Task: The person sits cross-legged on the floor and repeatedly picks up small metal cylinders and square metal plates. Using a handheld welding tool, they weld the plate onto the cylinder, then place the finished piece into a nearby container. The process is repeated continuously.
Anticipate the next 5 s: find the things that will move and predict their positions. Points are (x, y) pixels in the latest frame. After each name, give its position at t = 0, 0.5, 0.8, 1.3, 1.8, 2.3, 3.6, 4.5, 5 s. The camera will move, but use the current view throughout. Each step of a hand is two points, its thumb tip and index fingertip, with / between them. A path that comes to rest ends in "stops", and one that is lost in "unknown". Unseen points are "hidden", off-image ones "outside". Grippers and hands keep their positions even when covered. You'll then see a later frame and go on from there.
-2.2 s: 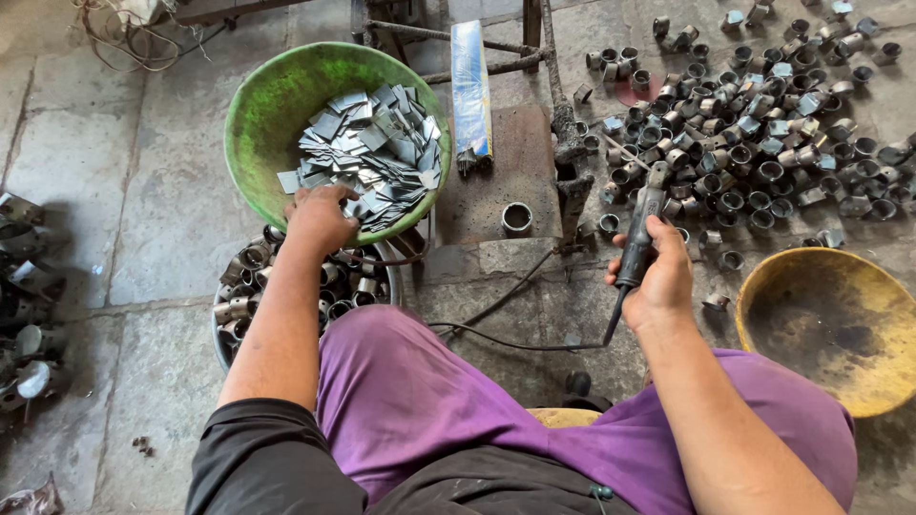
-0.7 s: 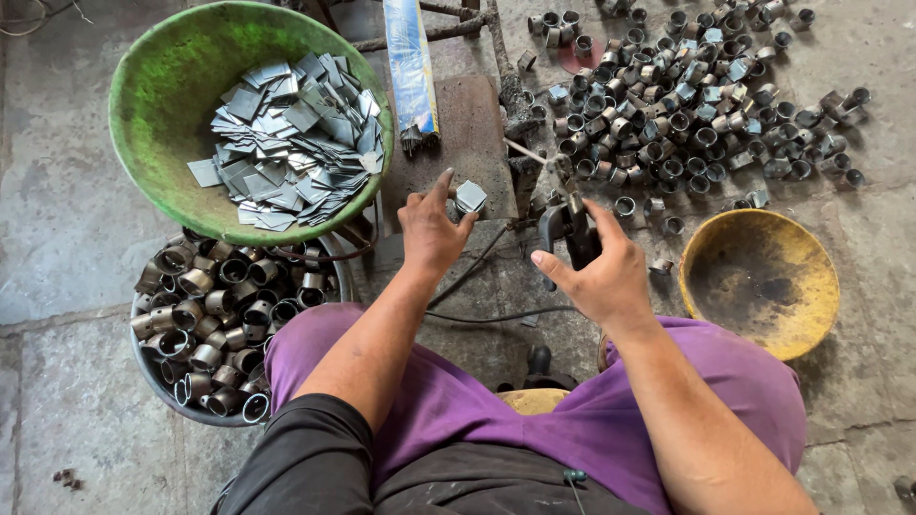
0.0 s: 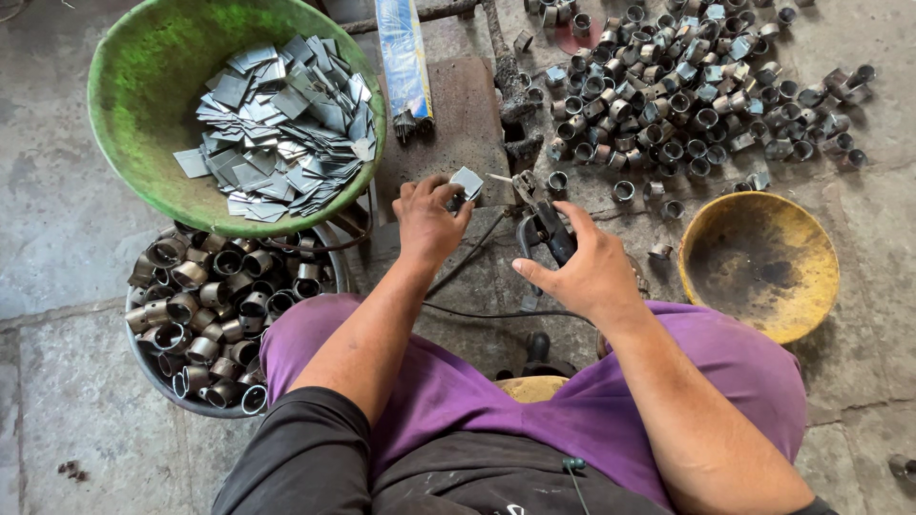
welding electrode holder: (548, 222) (547, 224) (542, 224) (537, 227) (534, 227) (545, 220) hidden (645, 204) (625, 219)
small metal cylinder: (459, 197) (460, 197) (459, 198) (460, 200) (459, 200) (458, 200) hidden (467, 214) (376, 284)
square metal plate: (467, 182) (465, 182) (465, 183) (466, 184) (463, 185) (461, 185) hidden (472, 204) (384, 273)
left hand: (469, 208)/(459, 190) (467, 206)/(459, 191) (467, 207)/(459, 193) (467, 209)/(460, 194) (469, 216)/(456, 186) (464, 213)/(455, 195) (396, 177)/(381, 146) (481, 220)/(474, 174) (393, 279)/(389, 252)
right hand: (517, 265)/(555, 207) (515, 266)/(556, 210) (511, 268)/(549, 213) (505, 268)/(543, 211) (505, 269)/(540, 212) (508, 254)/(555, 193) (490, 282)/(515, 222) (677, 185)/(638, 181) (655, 191)/(619, 195)

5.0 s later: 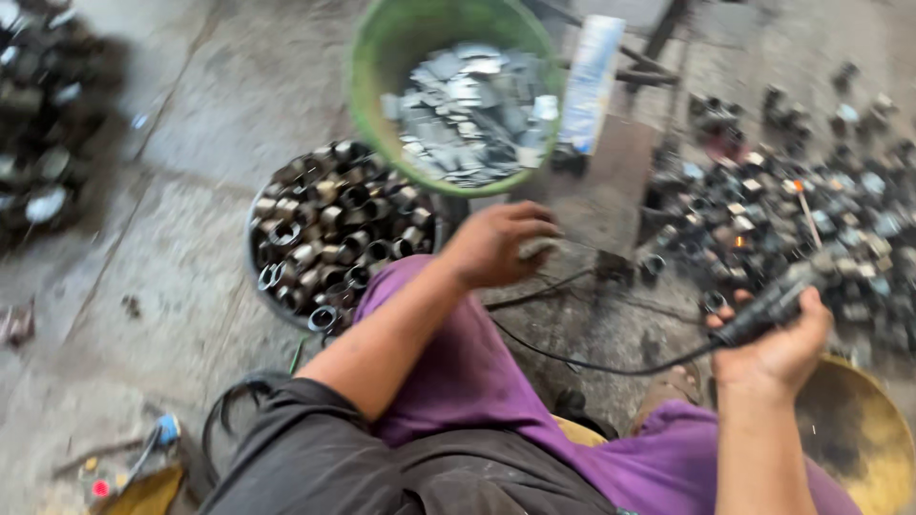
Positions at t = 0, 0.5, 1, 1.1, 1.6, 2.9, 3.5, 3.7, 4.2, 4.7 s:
welding electrode holder: (770, 306) (751, 295) (723, 295) (706, 292) (693, 268) (691, 281) (686, 284) (689, 284) (704, 278) (705, 280)
small metal cylinder: hidden hidden (303, 208) (305, 209) (516, 208) (609, 223) (617, 227) stops
square metal plate: hidden hidden hidden hidden hidden hidden hidden hidden (591, 158) (631, 213)
left hand: (544, 253)/(553, 230) (338, 202)/(322, 195) (321, 218)/(302, 214) (320, 215)/(302, 215) (516, 208)/(517, 188) (607, 213)/(603, 205) (532, 139)/(523, 127) (529, 139)/(519, 125) (581, 174)/(580, 156) (621, 230)/(624, 199)
right hand: (819, 293)/(773, 283) (781, 276)/(742, 278) (755, 280)/(718, 282) (740, 276)/(704, 281) (714, 241)/(693, 257) (662, 277)/(693, 269) (655, 282)/(677, 276) (655, 282)/(680, 275) (667, 283)/(702, 266) (662, 289)/(709, 268)

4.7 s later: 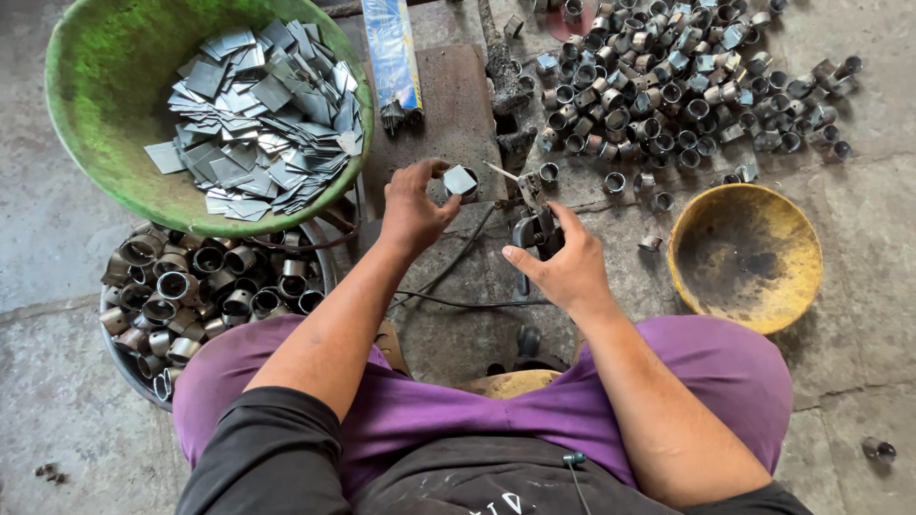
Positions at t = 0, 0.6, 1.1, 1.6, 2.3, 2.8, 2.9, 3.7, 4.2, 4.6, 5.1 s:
welding electrode holder: (542, 222) (536, 228) (528, 232) (528, 231) (526, 234) (525, 234) (525, 235) (529, 237) (550, 218) (510, 240) (502, 242)
left hand: (458, 199)/(445, 168) (458, 204)/(445, 163) (457, 204)/(453, 188) (456, 204)/(451, 189) (457, 203)/(452, 190) (457, 203)/(452, 193) (458, 203)/(453, 194) (455, 210)/(451, 190) (460, 208)/(454, 191) (404, 153)/(402, 135) (404, 149)/(400, 128)
right hand: (506, 252)/(544, 206) (501, 261)/(540, 211) (496, 270)/(531, 217) (494, 269)/(530, 215) (492, 271)/(529, 217) (492, 272)/(528, 218) (491, 272)/(528, 217) (494, 274)/(533, 219) (508, 240)/(545, 201) (477, 275)/(516, 218) (472, 281)/(509, 224)

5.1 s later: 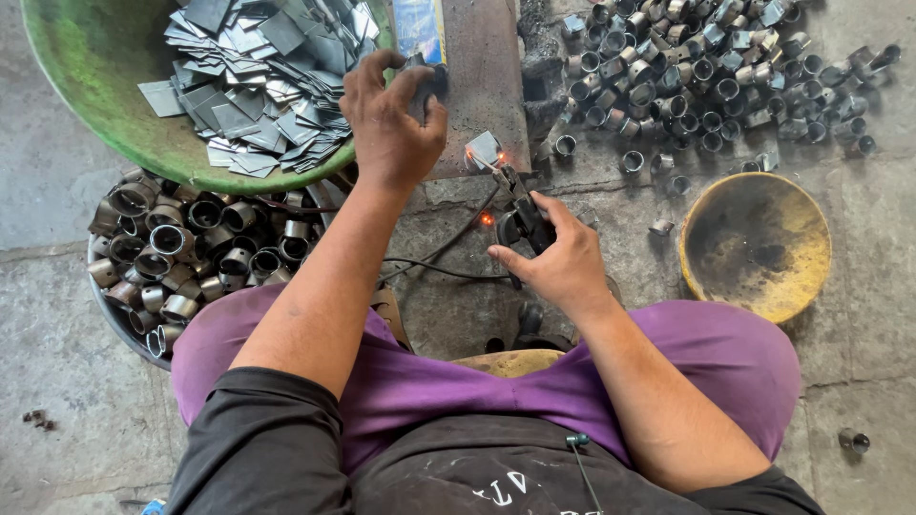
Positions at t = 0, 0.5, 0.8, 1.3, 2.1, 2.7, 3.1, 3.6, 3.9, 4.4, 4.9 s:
welding electrode holder: (527, 215) (527, 214) (529, 219) (628, 202) (659, 186) (614, 187) (485, 196) (480, 196) (508, 192) (604, 193) (602, 204)
small metal cylinder: (482, 160) (482, 159) (481, 159) (481, 158) (515, 241) hidden hidden hidden hidden hidden hidden
square metal plate: (482, 149) (483, 149) (483, 149) (483, 149) (518, 236) hidden hidden hidden hidden hidden hidden
small metal cylinder: hidden hidden hidden hidden hidden hidden hidden hidden (362, 281) (473, 140) (468, 145)
left hand: (429, 105)/(427, 81) (434, 101)/(431, 76) (434, 102)/(430, 72) (484, 177)/(496, 111) (521, 260)/(554, 223) (73, 62)/(70, 64) (295, 264)/(280, 251) (312, 281)/(308, 272) (351, 274)/(366, 261) (462, 154)/(477, 153) (332, 80)/(307, 49)
right hand: (491, 254)/(535, 196) (491, 254)/(535, 194) (493, 249)/(534, 194) (668, 167)/(630, 175) (702, 160)/(665, 159) (641, 154)/(616, 152) (481, 188)/(484, 166) (473, 182)/(477, 165) (504, 176)/(508, 159) (600, 182)/(604, 173) (600, 191)/(603, 182)

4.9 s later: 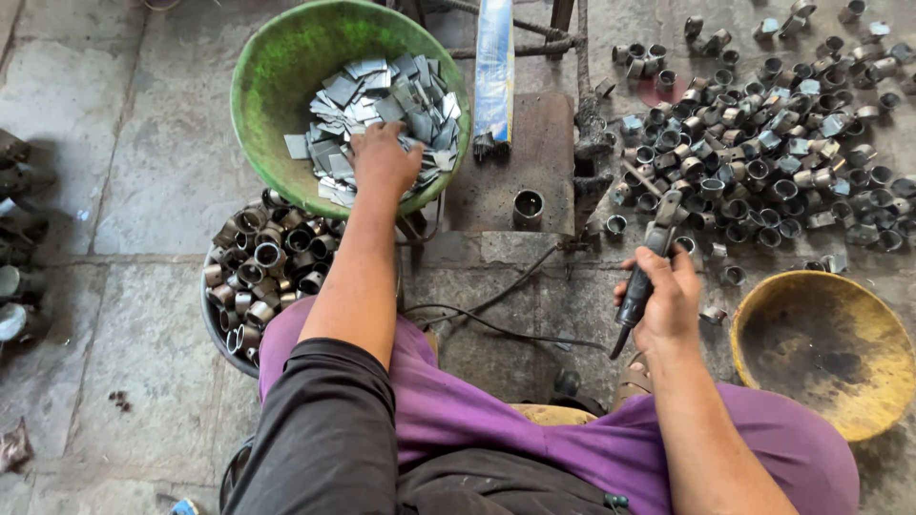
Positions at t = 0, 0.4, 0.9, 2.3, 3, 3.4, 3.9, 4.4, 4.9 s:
welding electrode holder: (648, 265) (639, 259) (636, 255) (600, 247) (594, 249) (590, 248) (604, 244) (557, 262) (538, 261)
square metal plate: hidden hidden (512, 174) (533, 192) stops
left hand: (421, 149)/(405, 125) (412, 160)/(401, 149) (501, 194)/(494, 172) (530, 213)/(520, 180) (531, 213)/(521, 202) (527, 213)/(515, 202) (528, 216)/(520, 204) (470, 143)/(467, 134) (453, 140)/(450, 132)
right hand: (646, 252)/(650, 246) (636, 247)/(641, 234) (626, 247)/(636, 234) (560, 277)/(608, 234) (559, 279)/(601, 235) (556, 280)/(601, 236) (563, 267)/(601, 231) (552, 282)/(568, 243) (535, 283)/(547, 245)

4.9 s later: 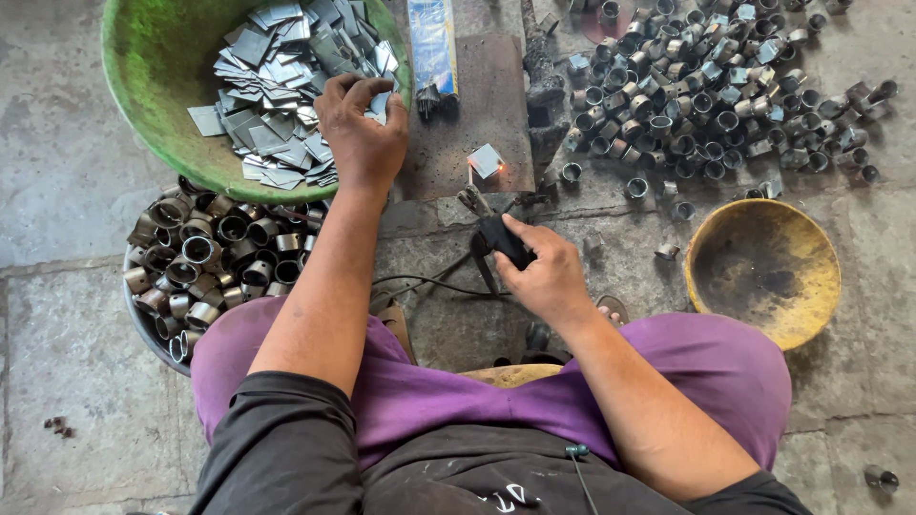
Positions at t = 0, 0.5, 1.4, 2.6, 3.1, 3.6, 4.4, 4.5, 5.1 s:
welding electrode holder: (498, 232) (495, 232) (636, 182) (634, 205) (652, 213) (608, 228) (596, 226) (603, 224) (597, 236)
small metal cylinder: (485, 170) (485, 170) (485, 170) (368, 152) hidden hidden hidden hidden hidden
square metal plate: (485, 160) (485, 160) (485, 160) (373, 143) hidden hidden hidden hidden hidden
left hand: (394, 100)/(390, 90) (395, 104)/(391, 95) (453, 161)/(452, 102) (422, 136)/(403, 76) (229, 299)/(213, 293) (250, 249)/(239, 236) (489, 189)/(492, 154) (494, 179)/(505, 163) (377, 121)/(357, 96)
right hand: (497, 256)/(506, 214) (494, 255)/(504, 214) (643, 188)/(635, 185) (665, 187)/(630, 187) (636, 202)/(671, 182) (599, 212)/(615, 196) (586, 215)/(594, 210) (593, 217)/(603, 208) (590, 227)/(601, 216)

